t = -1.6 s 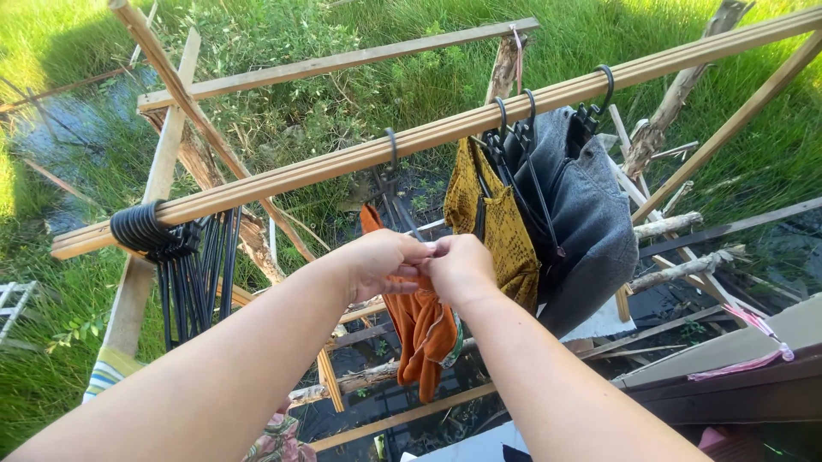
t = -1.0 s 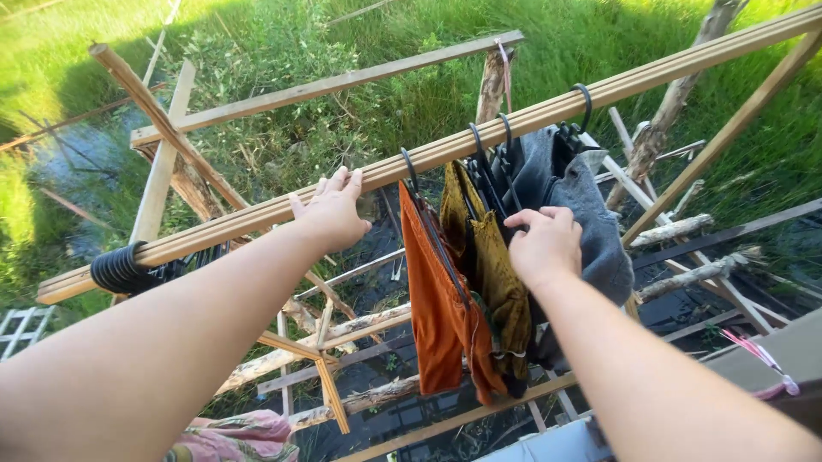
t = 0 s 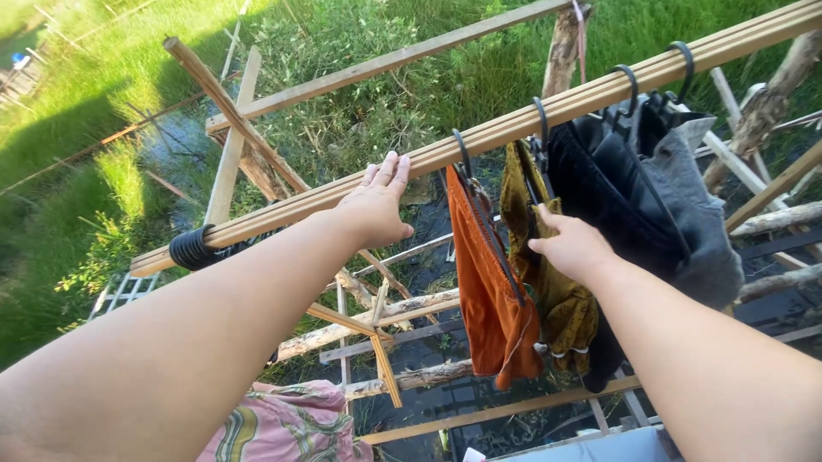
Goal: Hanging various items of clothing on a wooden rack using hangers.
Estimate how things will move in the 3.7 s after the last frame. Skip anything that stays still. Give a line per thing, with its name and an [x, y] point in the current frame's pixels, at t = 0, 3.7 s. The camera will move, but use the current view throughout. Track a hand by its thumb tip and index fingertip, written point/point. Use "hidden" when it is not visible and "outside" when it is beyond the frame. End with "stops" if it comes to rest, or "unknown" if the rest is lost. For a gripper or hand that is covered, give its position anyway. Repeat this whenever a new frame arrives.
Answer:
left hand: [409, 234]/[405, 157] [381, 243]/[373, 162]
right hand: [540, 241]/[539, 215] [661, 181]/[680, 179]

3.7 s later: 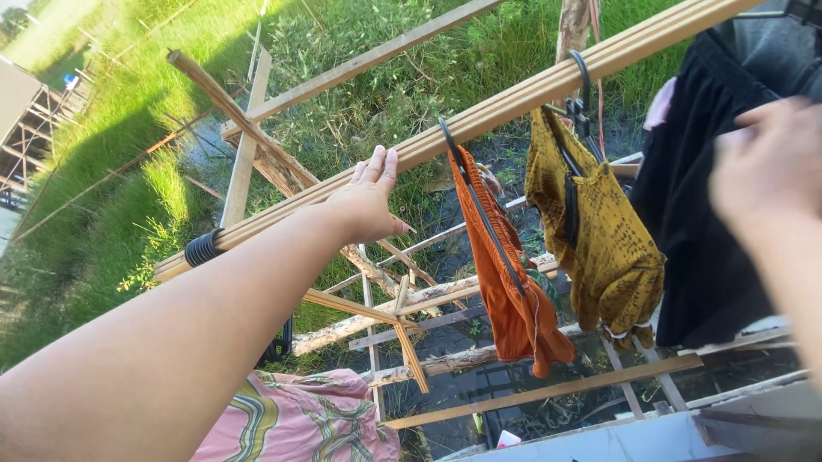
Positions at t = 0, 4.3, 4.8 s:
orange shorts on hanger: [506, 269] [506, 269] [481, 266]
mustard patterned top on hanger: [598, 237] [692, 210] [768, 117]
right hand: [726, 136]/[751, 131] [721, 153]/[748, 134] [513, 248]/[498, 201]

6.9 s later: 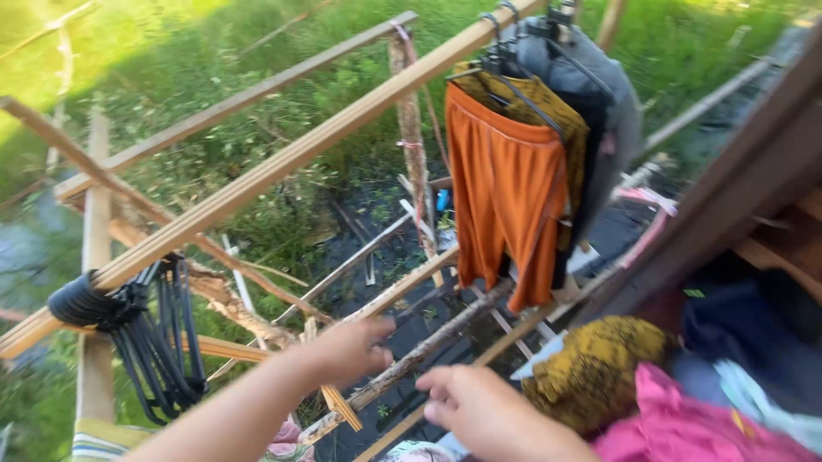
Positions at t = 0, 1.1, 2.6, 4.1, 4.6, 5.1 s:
mustard patterned shorts: [593, 370] [500, 329] [608, 333] [545, 237] [486, 199] [393, 232]
left hand: [388, 362]/[390, 323] [528, 417]/[541, 333] outside/[787, 353] outside [441, 53]/[625, 36] outside
right hand: [428, 414]/[423, 392] [564, 388]/[545, 384] [705, 428]/[728, 386] unknown

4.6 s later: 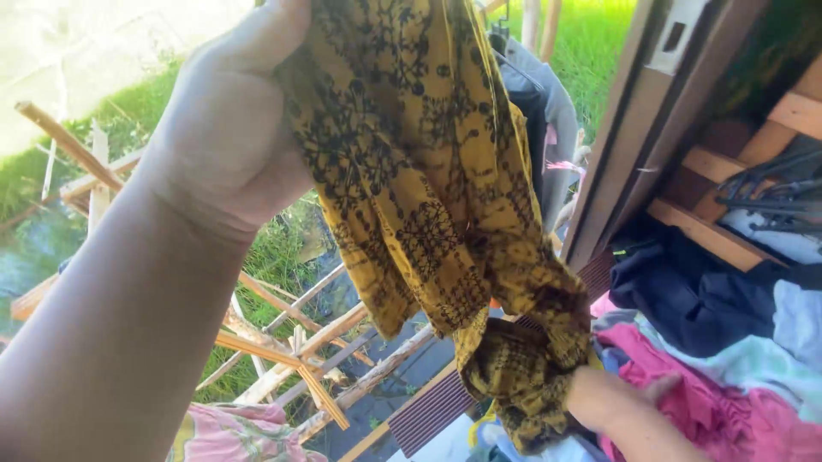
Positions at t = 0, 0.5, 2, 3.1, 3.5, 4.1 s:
mustard patterned shorts: [437, 193] [318, 205] [328, 329] [264, 293] [248, 283] [229, 310]
left hand: outside outside [295, 285]/[314, 269] [215, 259]/[210, 236] [114, 235]/[107, 226] [98, 259]/[63, 238]
right hand: [564, 389]/[570, 389] [450, 109]/[420, 101] [238, 259]/[180, 250] [276, 245]/[260, 258] [317, 231]/[345, 242] [285, 225]/[269, 212]

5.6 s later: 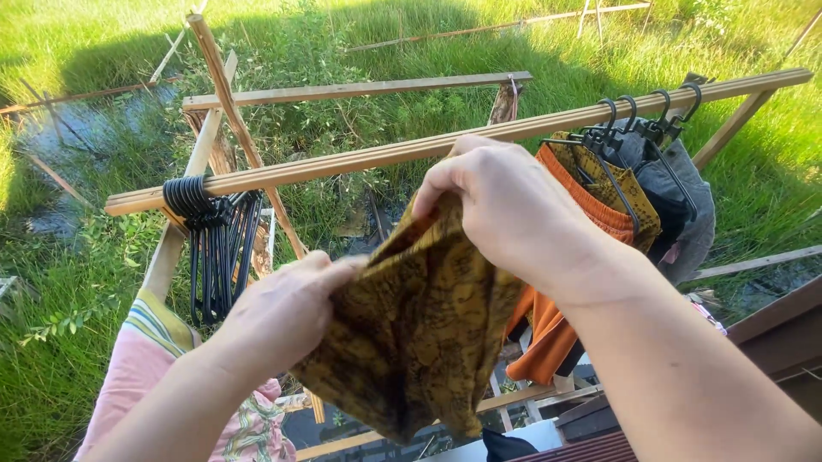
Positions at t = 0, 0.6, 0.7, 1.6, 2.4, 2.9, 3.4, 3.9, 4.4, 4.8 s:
mustard patterned shorts: [411, 327] [402, 332] [394, 329] [378, 305] [370, 334] [390, 342] [384, 358] [389, 371] [434, 316] [466, 281]
black plastic hanger: hidden hidden hidden hidden hidden [247, 248] [233, 246] [235, 244] [331, 285] [352, 208]
left hand: [321, 295]/[374, 246] [373, 286]/[377, 280] [374, 294]/[370, 291] [243, 255]/[288, 216] [263, 290]/[258, 269] [240, 281]/[234, 271] [232, 268]/[231, 242] [216, 247]/[214, 236] [284, 310]/[293, 322] [285, 269]/[300, 283]
right hand: [468, 195]/[423, 205] [409, 188]/[409, 188] [407, 178]/[415, 186] [502, 217]/[462, 173] [399, 296]/[388, 240] [429, 312]/[432, 261] [420, 321]/[420, 269] [421, 330]/[417, 271] [466, 230]/[458, 191] [536, 148]/[488, 175]

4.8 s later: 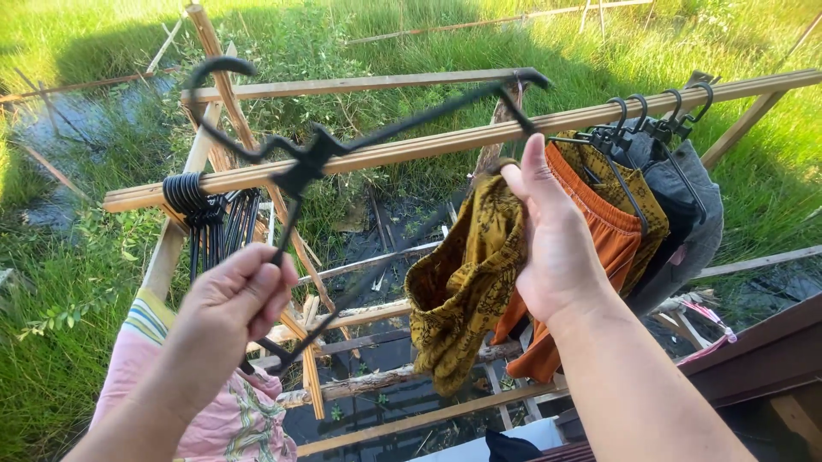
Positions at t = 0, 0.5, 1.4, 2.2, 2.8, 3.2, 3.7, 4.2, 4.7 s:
mustard patterned shorts: [465, 282] [441, 310] [433, 312] [390, 327] [366, 278] [347, 254] [366, 303] [392, 330] [399, 332]
black plastic hanger: [347, 205] [304, 210] [343, 262] [352, 230] [306, 92] [286, 60] [367, 171] [389, 194] [379, 183]
left hand: [277, 269]/[293, 283] [260, 211]/[282, 213] [325, 295]/[328, 300] [299, 281]/[289, 275] [188, 159]/[196, 132] [186, 140]/[176, 108] [256, 220]/[265, 190] [276, 244]/[283, 212] [286, 246]/[289, 228]
right hand: [539, 145]/[488, 172] [446, 190]/[412, 211] [601, 190]/[574, 178] [460, 254]/[484, 163] [588, 136]/[577, 118] [565, 109]/[575, 97] [564, 197]/[557, 193] [588, 231]/[570, 233] [588, 228]/[589, 229]

